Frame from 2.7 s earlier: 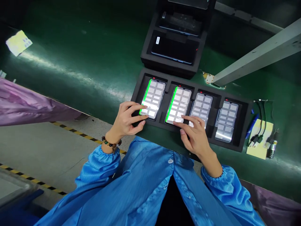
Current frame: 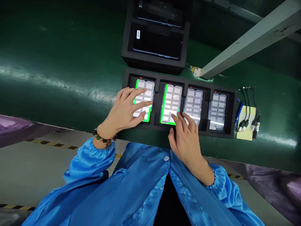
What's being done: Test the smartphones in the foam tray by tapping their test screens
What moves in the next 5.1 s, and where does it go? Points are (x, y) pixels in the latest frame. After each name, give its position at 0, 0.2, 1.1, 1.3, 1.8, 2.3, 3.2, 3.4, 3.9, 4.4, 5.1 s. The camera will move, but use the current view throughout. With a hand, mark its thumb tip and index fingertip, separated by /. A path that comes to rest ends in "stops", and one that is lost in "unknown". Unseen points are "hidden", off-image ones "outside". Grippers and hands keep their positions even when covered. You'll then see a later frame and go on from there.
left hand: (145, 111)/(153, 104) (145, 108)/(153, 100) (138, 89)/(144, 83) (133, 88)/(138, 81) (143, 93)/(146, 86) (139, 113)/(145, 107) (132, 119)/(137, 113) (143, 122)/(147, 115) (132, 118)/(135, 113) (147, 117)/(151, 110) (150, 113)/(153, 107)
right hand: (174, 130)/(171, 115) (179, 121)/(175, 106) (170, 100)/(166, 88) (170, 100)/(166, 87) (178, 101)/(172, 90) (178, 120)/(169, 111) (171, 126)/(163, 117) (177, 125)/(169, 117) (172, 123)/(165, 117) (174, 118)/(167, 111) (177, 114)/(170, 105)

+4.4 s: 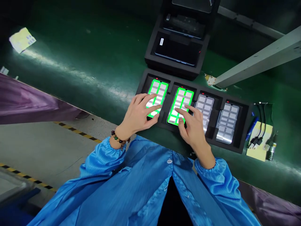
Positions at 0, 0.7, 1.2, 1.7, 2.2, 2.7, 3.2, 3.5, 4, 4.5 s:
black foam tray with four lit smartphones: (192, 110) (192, 110) (192, 110) (192, 110) (192, 110) (192, 110) (192, 110) (192, 110) (192, 110) (183, 109)
left hand: (156, 114)/(161, 108) (159, 111)/(163, 106) (151, 104)/(155, 101) (149, 100)/(153, 95) (150, 100)/(153, 96) (149, 98)/(153, 92) (162, 99)/(166, 92) (153, 95)/(156, 89) (151, 93)/(156, 88) (159, 95)/(160, 84)
right hand: (181, 119)/(175, 111) (185, 115)/(179, 106) (195, 115)/(190, 107) (187, 110)/(179, 102) (182, 112)/(174, 104) (187, 105)/(182, 96) (193, 108)/(189, 98) (193, 109)/(190, 99) (199, 121)/(194, 112) (245, 129)/(249, 118)

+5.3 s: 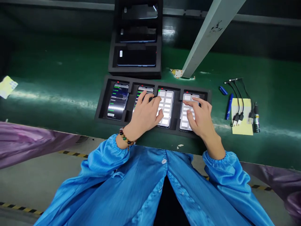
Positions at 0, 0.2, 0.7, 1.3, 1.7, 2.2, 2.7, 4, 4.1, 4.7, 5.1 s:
left hand: (160, 109)/(161, 101) (158, 118)/(159, 109) (159, 117)/(161, 108) (160, 124)/(162, 115) (160, 136)/(160, 126) (156, 130)/(162, 129) (164, 130)/(172, 127) (164, 108)/(175, 98) (165, 106)/(175, 96) (157, 101)/(162, 92) (161, 100)/(165, 92)
right hand: (188, 111)/(184, 105) (187, 122)/(182, 115) (190, 124)/(182, 117) (190, 129)/(182, 124) (190, 137)/(182, 133) (205, 138)/(196, 133) (206, 137)/(198, 133) (203, 111)/(199, 101) (203, 109)/(200, 100) (189, 104)/(184, 97) (199, 105)/(194, 97)

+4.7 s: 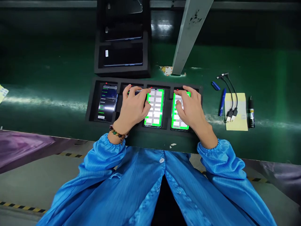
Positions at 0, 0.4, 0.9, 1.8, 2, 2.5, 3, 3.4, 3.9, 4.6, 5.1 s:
left hand: (146, 101)/(151, 92) (150, 100)/(154, 91) (150, 112)/(157, 103) (141, 126)/(149, 120) (146, 127)/(156, 120) (143, 124)/(148, 118) (151, 123)/(157, 116) (146, 129)/(149, 122) (148, 126)/(151, 119) (144, 119)/(149, 114) (157, 119)/(163, 114)
right hand: (179, 102)/(174, 95) (189, 102)/(185, 95) (187, 113)/(181, 104) (187, 132)/(180, 121) (180, 132)/(172, 122) (189, 130)/(182, 121) (190, 124)/(183, 116) (191, 125)/(185, 118) (188, 124)/(182, 116) (191, 119)/(185, 112) (194, 117)/(187, 112)

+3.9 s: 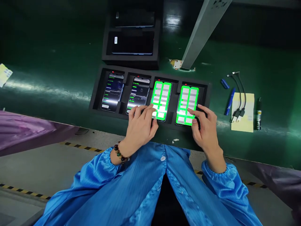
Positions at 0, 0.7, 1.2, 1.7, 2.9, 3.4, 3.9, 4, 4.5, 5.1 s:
black foam tray with four lit smartphones: (150, 99) (150, 99) (150, 99) (150, 99) (150, 99) (150, 100) (159, 99) stops
left hand: (153, 119)/(157, 111) (149, 111)/(154, 106) (162, 112)/(168, 107) (155, 105)/(159, 100) (170, 101)/(174, 97) (97, 89)/(94, 84) (106, 91)/(108, 86) (110, 92)/(114, 89) (141, 96)/(147, 93) (142, 100)/(147, 99)
right hand: (193, 120)/(188, 112) (198, 115)/(191, 108) (201, 113)/(194, 107) (186, 109)/(181, 102) (205, 102)/(199, 97) unknown

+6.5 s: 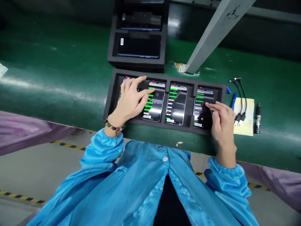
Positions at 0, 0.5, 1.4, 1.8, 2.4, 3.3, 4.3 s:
left hand: (148, 96)/(154, 94) (154, 96)/(160, 94) (127, 99)/(135, 94) (110, 101)/(118, 97) (113, 100)/(122, 95) (114, 101)/(122, 99) (115, 95)/(122, 89)
right hand: (215, 112)/(207, 105) (214, 112)/(207, 104) (194, 113)/(186, 106) (163, 111)/(155, 105) (213, 112)/(206, 104) (164, 108)/(157, 101) (215, 105)/(212, 96)

